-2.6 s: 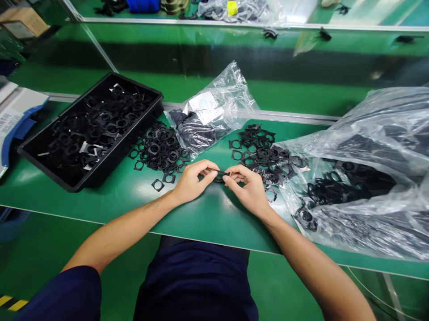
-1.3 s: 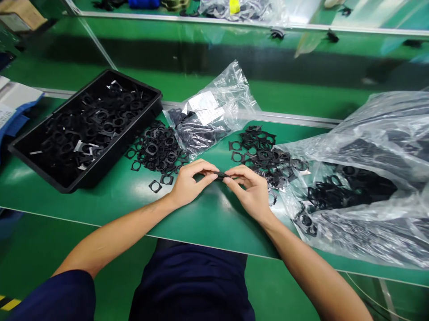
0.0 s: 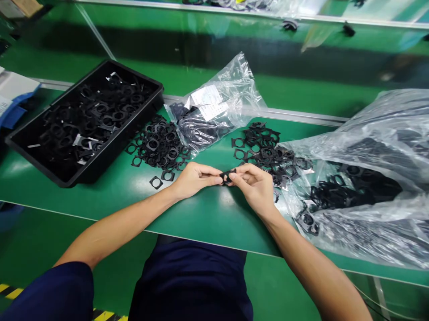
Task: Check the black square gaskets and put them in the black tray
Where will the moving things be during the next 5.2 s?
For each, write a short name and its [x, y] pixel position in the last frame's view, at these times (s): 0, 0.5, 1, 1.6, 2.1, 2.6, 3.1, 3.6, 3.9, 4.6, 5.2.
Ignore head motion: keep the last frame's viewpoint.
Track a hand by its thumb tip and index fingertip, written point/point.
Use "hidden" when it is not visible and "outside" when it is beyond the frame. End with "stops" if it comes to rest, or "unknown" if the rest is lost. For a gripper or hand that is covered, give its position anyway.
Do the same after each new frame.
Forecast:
left hand: [226, 179]/[224, 177] [225, 176]/[220, 174] [226, 178]/[223, 171] [223, 173]/[219, 168] [223, 174]/[219, 170] [222, 172]/[221, 169] [221, 178]/[222, 176] [223, 177]/[219, 176] [224, 178]/[223, 174] [227, 178]/[220, 178] [230, 188]/[222, 183]
right hand: [229, 174]/[234, 174] [227, 172]/[231, 173] [221, 177]/[223, 176] [226, 172]/[229, 178] [224, 180]/[223, 181] [228, 175]/[229, 179] [227, 176]/[226, 179] [226, 174]/[227, 177] [227, 171]/[227, 174] [223, 174]/[225, 179] [225, 175]/[221, 179]

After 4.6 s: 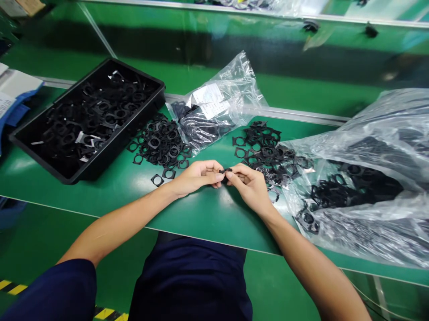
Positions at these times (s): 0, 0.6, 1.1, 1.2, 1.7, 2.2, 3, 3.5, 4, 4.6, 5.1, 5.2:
left hand: [228, 176]/[221, 177] [231, 186]/[223, 181] [232, 185]/[224, 180] [232, 185]/[224, 180] [227, 172]/[223, 170] [227, 172]/[219, 170] stops
right hand: [224, 172]/[226, 177] [226, 173]/[222, 177] [226, 173]/[223, 176] [226, 172]/[223, 176] [227, 170]/[228, 173] [229, 172]/[229, 171] [229, 169]/[233, 166] stops

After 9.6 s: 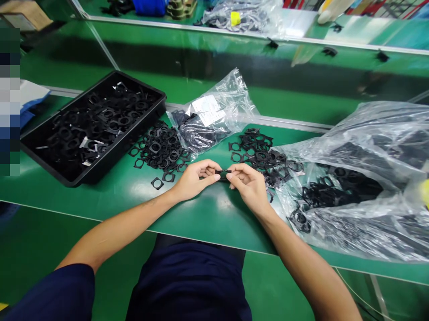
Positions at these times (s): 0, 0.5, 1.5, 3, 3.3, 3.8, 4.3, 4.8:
right hand: [224, 173]/[227, 173] [225, 171]/[226, 172] [226, 170]/[226, 170] [227, 170]/[228, 166] [227, 174]/[227, 165] [228, 185]/[231, 169] [233, 179]/[233, 170] [229, 179]/[228, 173]

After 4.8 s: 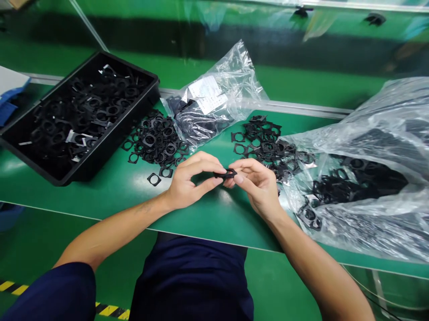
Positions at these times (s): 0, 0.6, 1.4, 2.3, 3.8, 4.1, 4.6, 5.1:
black square gasket: [226, 174] [225, 173] [223, 170] [226, 165] [228, 170] stops
left hand: [222, 178]/[227, 172] [223, 178]/[223, 172] [219, 163]/[220, 166] [223, 172]/[223, 161] [223, 172]/[222, 167] [225, 171]/[223, 167] [225, 171]/[223, 167] [228, 177]/[225, 172]
right hand: [232, 175]/[231, 168] [231, 172]/[231, 168] [228, 168]/[230, 171] [231, 168]/[232, 156] [231, 164]/[232, 163] stops

